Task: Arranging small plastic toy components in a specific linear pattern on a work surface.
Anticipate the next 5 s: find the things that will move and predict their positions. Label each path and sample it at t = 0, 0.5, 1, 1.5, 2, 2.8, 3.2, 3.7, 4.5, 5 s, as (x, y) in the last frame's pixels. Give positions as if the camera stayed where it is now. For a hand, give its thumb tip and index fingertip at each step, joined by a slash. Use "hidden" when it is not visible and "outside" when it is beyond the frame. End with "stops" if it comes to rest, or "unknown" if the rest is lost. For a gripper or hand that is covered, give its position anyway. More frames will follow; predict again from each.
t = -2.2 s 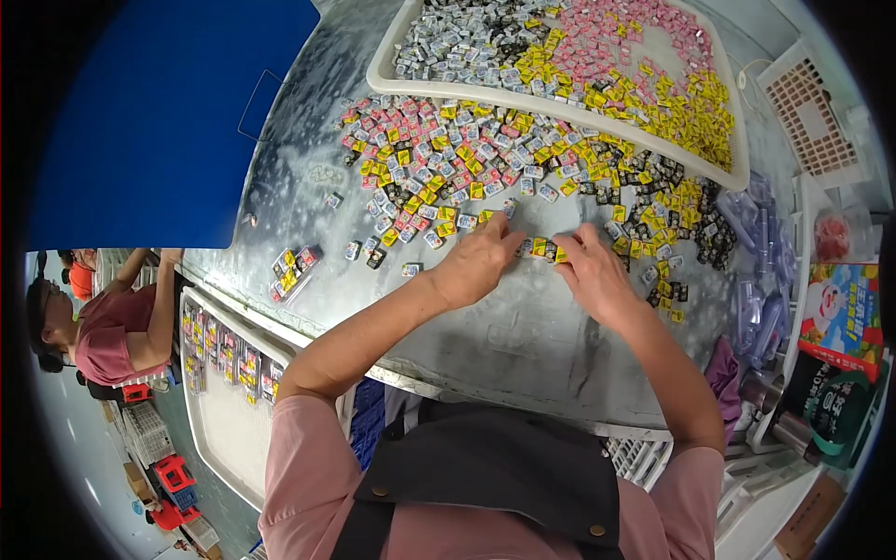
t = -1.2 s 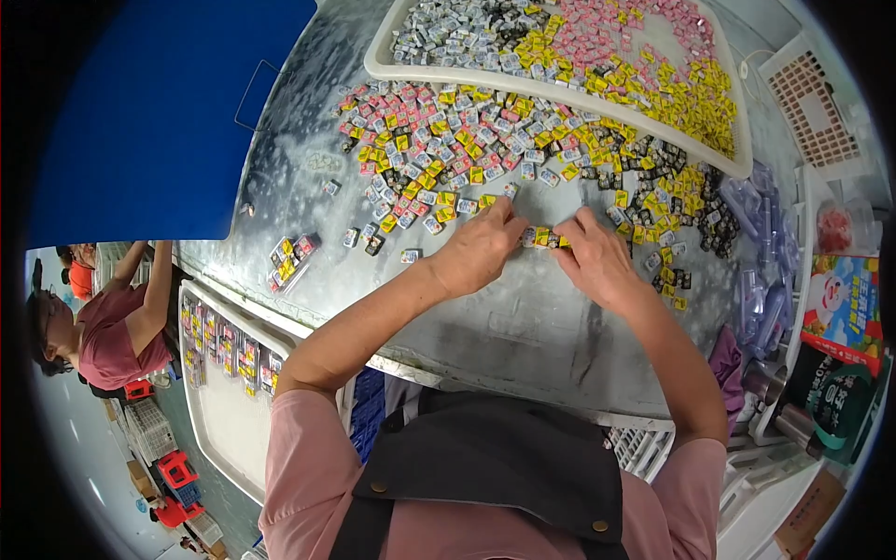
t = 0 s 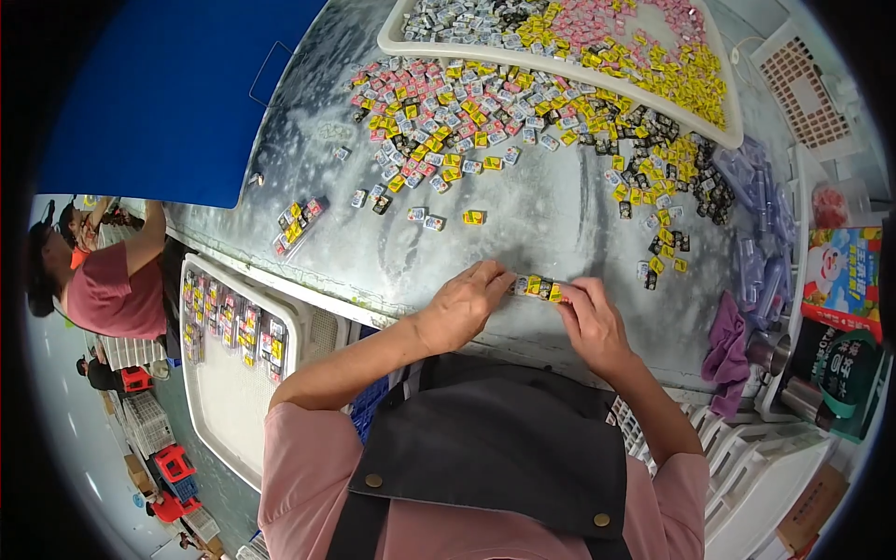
left hand: (488, 300)/(511, 274) (508, 309)/(520, 270) (521, 319)/(537, 274) (532, 333)/(558, 292) (538, 333)/(563, 296) (536, 332)/(551, 290) (535, 329)/(546, 288) (536, 328)/(546, 286) (535, 328)/(546, 287) (537, 329)/(553, 288)
right hand: (562, 311)/(565, 290) (553, 331)/(564, 293) (563, 317)/(573, 278) (556, 329)/(565, 292) (559, 332)/(569, 293) (566, 305)/(565, 285) (557, 303)/(558, 281) (557, 301)/(560, 282) (554, 306)/(552, 278) (568, 307)/(572, 287)

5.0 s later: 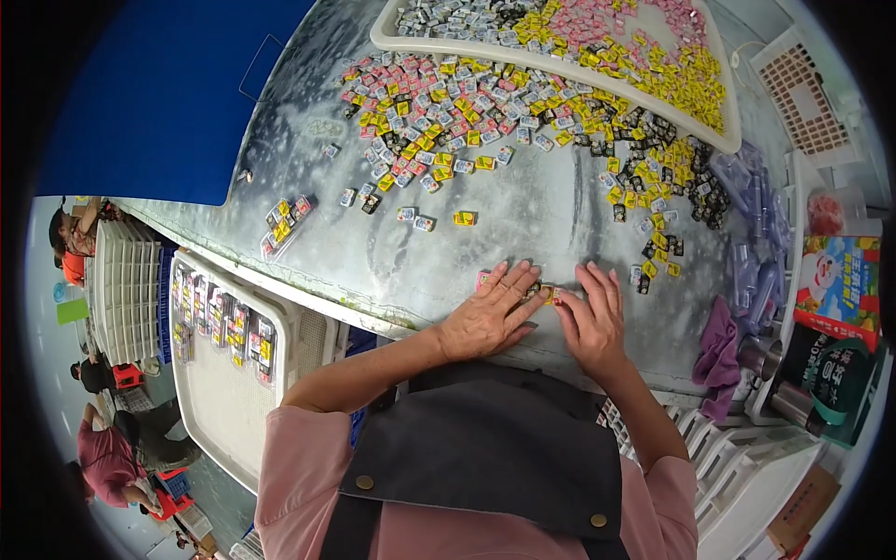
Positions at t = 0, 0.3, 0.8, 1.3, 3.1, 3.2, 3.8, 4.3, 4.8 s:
left hand: (527, 332)/(545, 290) (528, 332)/(545, 291) (507, 311)/(512, 259) (498, 330)/(500, 279) (521, 227)/(525, 207) (519, 228)/(521, 204) (534, 230)/(538, 209) (485, 202)/(488, 187) (539, 235)/(559, 210)
right hand: (560, 309)/(564, 290) (560, 308)/(564, 295) (557, 318)/(571, 277) (528, 321)/(538, 276) (559, 230)/(558, 211) (565, 239)/(569, 221) (563, 241)/(575, 235) (595, 224)/(599, 208) (603, 220)/(608, 203)

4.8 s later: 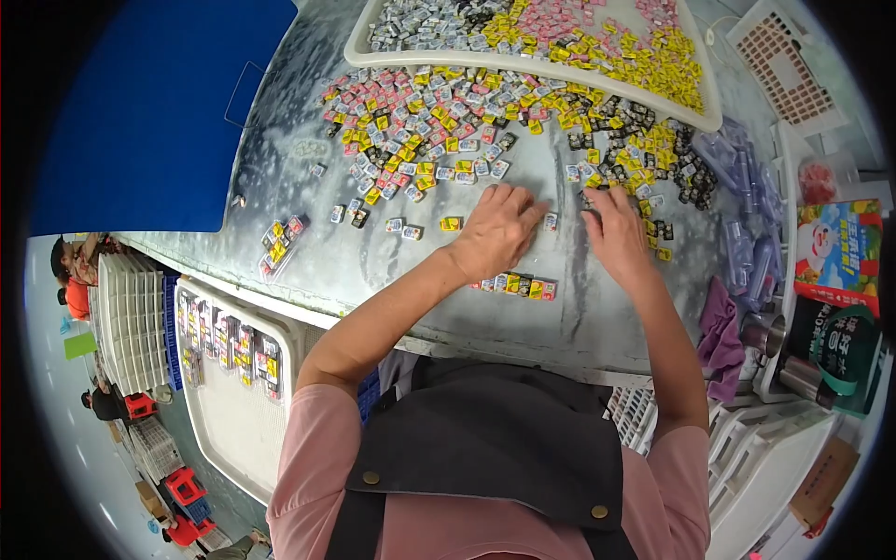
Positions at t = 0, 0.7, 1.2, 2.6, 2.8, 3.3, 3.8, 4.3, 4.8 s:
row of colorful small blocks: (514, 284) (514, 284) (514, 284) (514, 284) (514, 284) (514, 284) (514, 284) (525, 284) (345, 240)
clear plastic blister tray: (515, 280) (515, 280) (515, 280) (515, 280) (515, 280) (515, 280) (515, 280) (524, 279) (340, 238)
small yellow block: (534, 218) (538, 222) (538, 220) hidden hidden hidden (505, 262) (514, 261) (328, 228)
small white block: (550, 221) (550, 221) (549, 220) (522, 265) (521, 266) (520, 264) (520, 262) (529, 263) (341, 220)
small black block: (588, 204) (568, 226) (559, 223) hidden hidden hidden (532, 265) (540, 267) (350, 217)
left hand: (527, 232)/(545, 206) (530, 230)/(538, 210) (531, 231)/(540, 210) (502, 284)/(517, 262) (503, 293)/(513, 263) (504, 305)/(504, 264) (455, 281)/(448, 252) (479, 267)/(476, 262) (305, 259)/(311, 258)
right hand: (590, 212)/(593, 195) (565, 234)/(577, 211) (554, 230)/(553, 208) (533, 294)/(527, 275) (529, 312)/(531, 283) (509, 329)/(517, 275) (576, 286)/(582, 267) (569, 287)/(569, 287) (381, 209)/(389, 213)

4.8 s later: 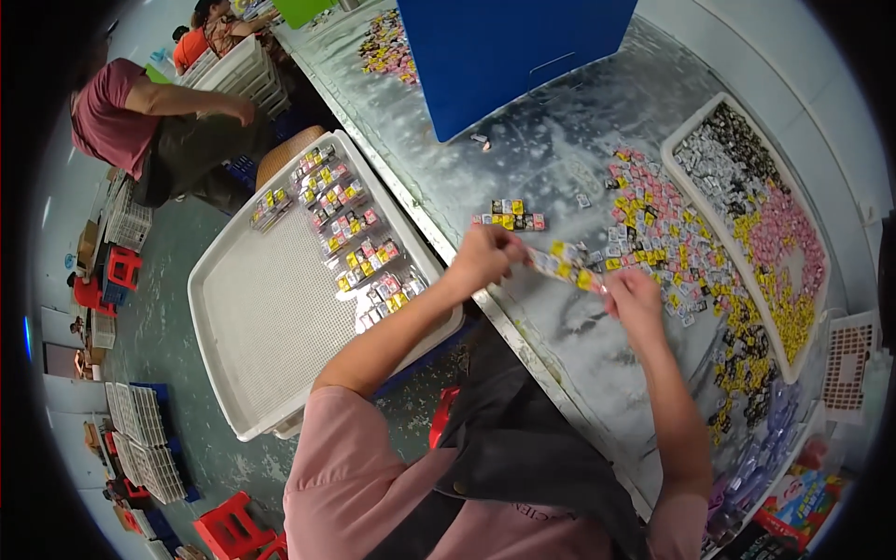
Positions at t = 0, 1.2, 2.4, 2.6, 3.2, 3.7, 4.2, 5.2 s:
row of colorful small blocks: (564, 272) (489, 224) hidden hidden hidden hidden hidden hidden
clear plastic blister tray: (566, 267) (489, 219) hidden hidden hidden hidden hidden hidden
small yellow block: (559, 249) (482, 207) hidden hidden hidden hidden hidden hidden
small white block: (571, 253) (494, 206) hidden hidden hidden hidden hidden hidden
small black block: (582, 259) (506, 204) hidden hidden hidden hidden hidden hidden
clear plastic blister tray: hidden hidden (743, 465) (741, 455) (745, 469) (649, 382) (651, 390) (653, 395)
left hand: (517, 251)/(521, 254) (451, 220)/(450, 227) (608, 339)/(617, 326) (603, 345)/(613, 333) (603, 350)/(610, 340) (633, 365)/(632, 361) (642, 387)/(645, 378) (635, 364)/(637, 363)
right hand: (607, 276)/(605, 283) (524, 217)/(526, 219) (728, 467)/(729, 467) (723, 462)/(726, 466) (734, 472)/(734, 475) (640, 414)/(643, 409) (639, 404)/(644, 413) (662, 411)/(671, 408)

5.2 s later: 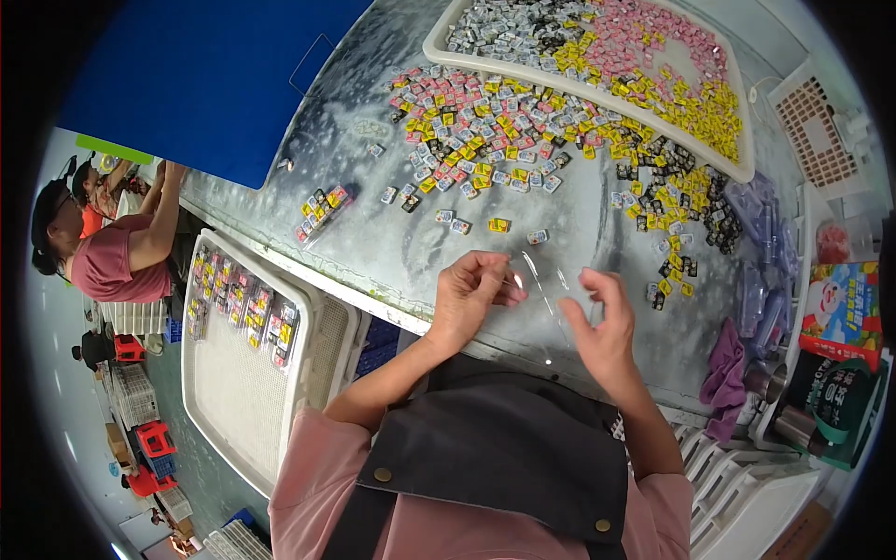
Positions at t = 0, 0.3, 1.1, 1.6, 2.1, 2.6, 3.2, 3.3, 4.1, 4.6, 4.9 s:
small yellow block: (498, 224) (498, 224) (499, 226) (540, 218) (539, 218) (538, 218) (542, 215) stops
small white block: (538, 237) (538, 237) (539, 237) (554, 219) (558, 219) (556, 216) stops
small black block: hidden hidden hidden hidden hidden hidden (582, 144) (583, 151) (589, 209) (586, 209) (577, 218)
small black block: hidden hidden hidden hidden hidden hidden hidden hidden hidden (544, 170) (519, 209)
left hand: (501, 265)/(510, 262) (509, 275)/(511, 281) (504, 238)/(490, 226) (540, 224)/(547, 198) (550, 194)/(554, 176) (515, 220)/(514, 205) (534, 230)/(537, 209) (535, 219)/(538, 200) (549, 156)/(550, 147) (542, 180)/(543, 164) (515, 220)/(515, 203)
right hand: (567, 297)/(576, 289) (580, 282)/(581, 278) (543, 246)/(563, 246) (560, 220)/(564, 207) (583, 195)/(582, 186) (561, 231)/(560, 208) (581, 154)/(587, 143) (578, 160)/(584, 151) (586, 187)/(586, 174) (602, 214)/(603, 197) (593, 231)/(584, 209)

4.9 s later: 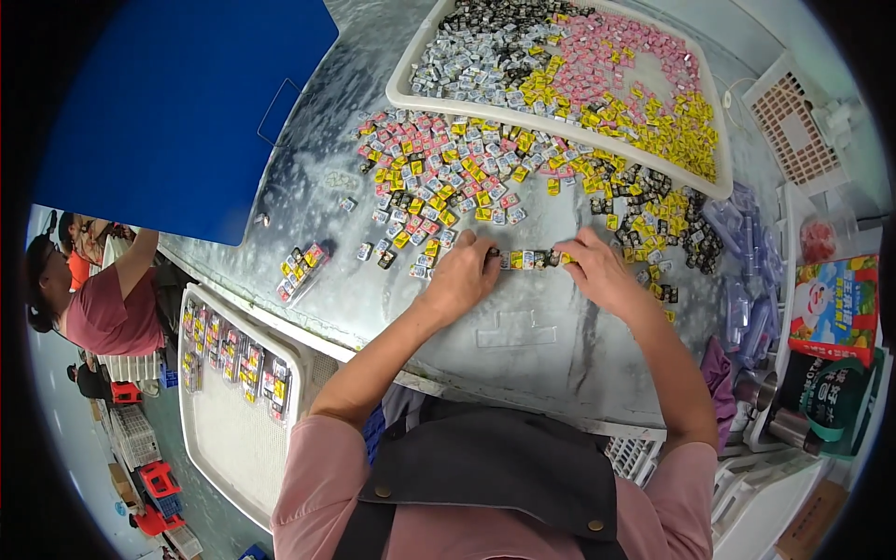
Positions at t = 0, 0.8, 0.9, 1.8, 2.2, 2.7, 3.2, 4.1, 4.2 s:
small pink block: hidden hidden hidden (540, 196) (570, 229) (567, 229) (562, 261) hidden hidden
right hand: (571, 267)/(560, 247) (566, 269)/(564, 243) (565, 270)/(560, 244) (532, 203)/(536, 196) (573, 255)/(580, 238) (584, 242)/(586, 223) (563, 269)/(563, 258) (549, 273)/(548, 254) (549, 273)/(548, 254)

